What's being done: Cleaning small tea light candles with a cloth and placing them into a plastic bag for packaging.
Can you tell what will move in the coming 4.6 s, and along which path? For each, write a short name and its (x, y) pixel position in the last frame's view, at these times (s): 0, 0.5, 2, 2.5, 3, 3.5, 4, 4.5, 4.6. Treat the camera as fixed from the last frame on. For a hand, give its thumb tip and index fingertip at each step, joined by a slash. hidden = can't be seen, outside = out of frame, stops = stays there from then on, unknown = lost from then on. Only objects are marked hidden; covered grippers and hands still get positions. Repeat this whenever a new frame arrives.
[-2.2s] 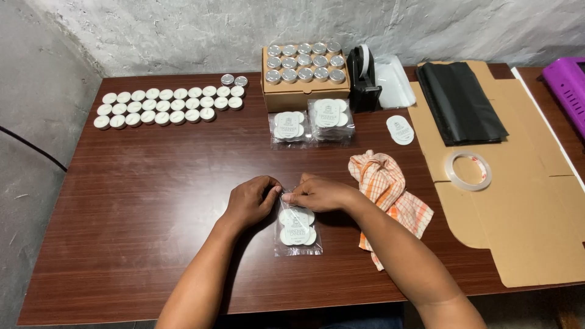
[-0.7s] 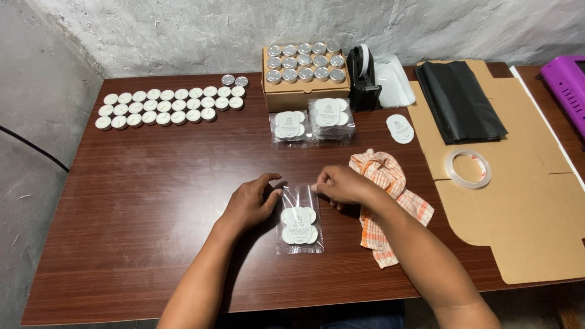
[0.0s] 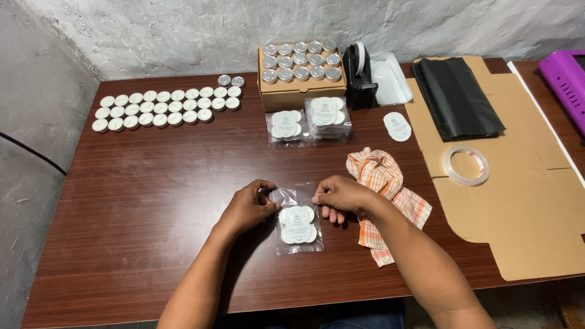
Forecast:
clear plastic bag of tea lights with label: (299, 220) (298, 220) (294, 181) (292, 174) (292, 196) (298, 207) stops
left hand: (276, 207)/(272, 189) (278, 208)/(272, 200) (270, 171)/(261, 165) (269, 166)/(273, 162) (272, 197)/(269, 179) (278, 229)/(275, 227) (286, 233)/(284, 228) (289, 225)/(287, 223) (286, 225)/(286, 223)
right hand: (317, 200)/(316, 202) (314, 199)/(314, 200) (310, 163)/(313, 158) (310, 158)/(318, 150) (314, 194)/(317, 181) (318, 220)/(317, 220) (317, 230)/(319, 226) stops

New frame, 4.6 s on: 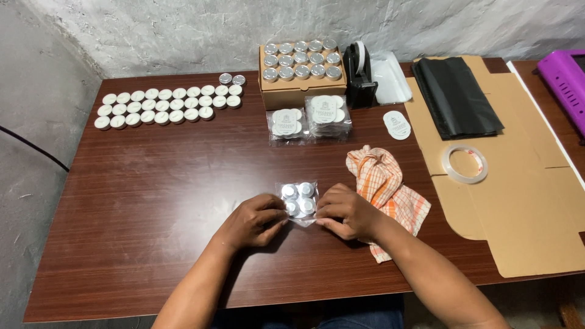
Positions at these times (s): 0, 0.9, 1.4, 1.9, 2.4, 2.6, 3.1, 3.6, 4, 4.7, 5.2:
orange and white checked cloth: (386, 193) (386, 193) (386, 193) (386, 193) (386, 193) (386, 193) (386, 193) (386, 193) (386, 193) (396, 202) (384, 209)
left hand: (286, 221)/(286, 219) (284, 212)/(279, 210) (285, 204)/(287, 194) (292, 205)/(294, 201) (292, 202)/(293, 199) (293, 203)/(293, 201) (291, 203)/(292, 199) stops
right hand: (316, 221)/(318, 220) (316, 211)/(316, 210) (316, 198)/(314, 194) (317, 193)/(315, 192) (317, 196)/(315, 194) (317, 196)/(315, 194) (317, 197)/(316, 193) (317, 197)/(317, 194) (317, 193)/(315, 189) (344, 178)/(344, 167) (349, 174)/(348, 167)

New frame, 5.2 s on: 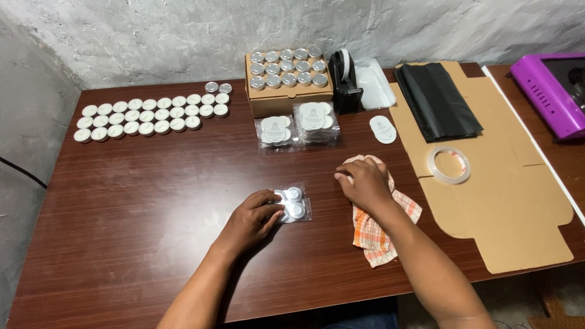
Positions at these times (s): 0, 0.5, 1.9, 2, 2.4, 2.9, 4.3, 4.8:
right hand: (340, 178)/(339, 172) (344, 167)/(340, 161) (352, 87)/(351, 89) (349, 86)/(350, 88) (354, 84)/(354, 86) (359, 91)/(355, 92) (355, 100)/(355, 100) (355, 100)/(355, 99)

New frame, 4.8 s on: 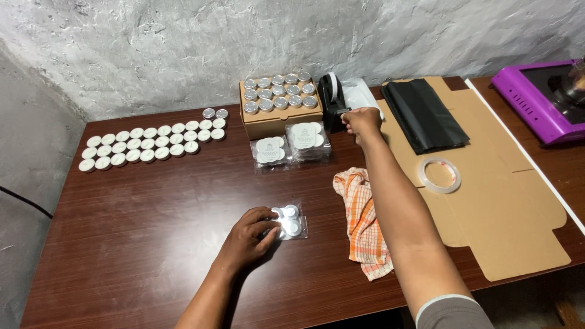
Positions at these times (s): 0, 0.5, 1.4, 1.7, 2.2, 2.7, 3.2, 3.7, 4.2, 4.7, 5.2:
right hand: (345, 117)/(346, 116) (350, 120)/(349, 119) (304, 191)/(301, 189) (301, 198)/(299, 195) (288, 215)/(285, 211) (288, 215)/(284, 212) (287, 217)/(285, 213) (286, 218)/(289, 211) (286, 213)/(288, 199) (291, 216)/(286, 212) (293, 244)/(286, 218)

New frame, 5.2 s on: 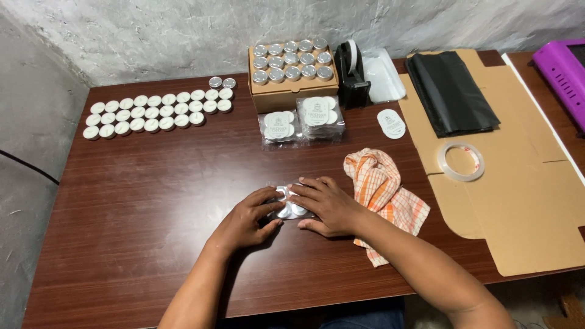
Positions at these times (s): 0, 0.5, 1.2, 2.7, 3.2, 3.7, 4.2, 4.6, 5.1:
clear plastic bag of tea lights with label: (289, 204) (292, 203) (292, 200) (294, 183) (293, 183) (293, 185) (284, 179) (270, 141) (276, 119)
orange and white checked cloth: (383, 195) (383, 195) (383, 195) (383, 195) (383, 195) (383, 195) (383, 195) (386, 216) (384, 216)
left hand: (280, 221)/(285, 204) (282, 216)/(284, 203) (276, 207)/(277, 196) (275, 199)/(262, 170) (275, 199)/(262, 170) (280, 200)/(273, 178) (271, 192)/(264, 176) (262, 150)/(253, 138) (268, 127)/(261, 116)
right hand: (298, 226)/(292, 199) (301, 223)/(292, 197) (310, 201)/(301, 192) (308, 186)/(307, 176) (308, 185)/(305, 174) (308, 183)/(305, 173) (333, 172)/(331, 162) (351, 168)/(351, 162) (351, 168)/(351, 161)

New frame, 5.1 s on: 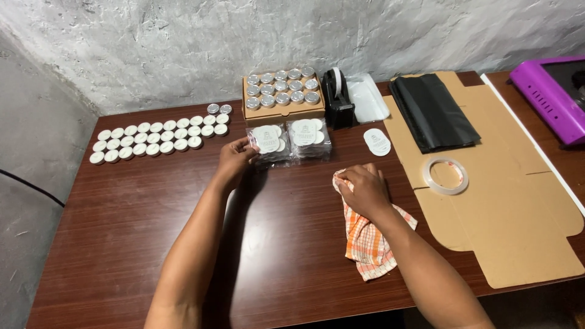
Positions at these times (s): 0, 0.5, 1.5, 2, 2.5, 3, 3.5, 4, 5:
orange and white checked cloth: (368, 228) (369, 229) (368, 228) (368, 229) (369, 229) (363, 222) (362, 218) (365, 229) (359, 240)
white tea light candle: (195, 142) (195, 142) (195, 142) (195, 142) (195, 142) (193, 142) (194, 143) (208, 160) (286, 210)
left hand: (261, 148)/(254, 139) (262, 148)/(254, 139) (258, 148)/(253, 143) (257, 152)/(253, 145) (227, 150)/(223, 143) (200, 147)/(185, 137) (200, 147)/(190, 143) (216, 166)/(201, 157) (288, 219)/(281, 202)
right hand: (339, 185)/(339, 178) (339, 185)/(339, 178) (341, 187)/(345, 178) (341, 188)/(344, 179) (344, 188)/(344, 178) (344, 189)/(343, 177) (342, 188)/(343, 176) (339, 190)/(342, 181) (314, 207)/(311, 198)

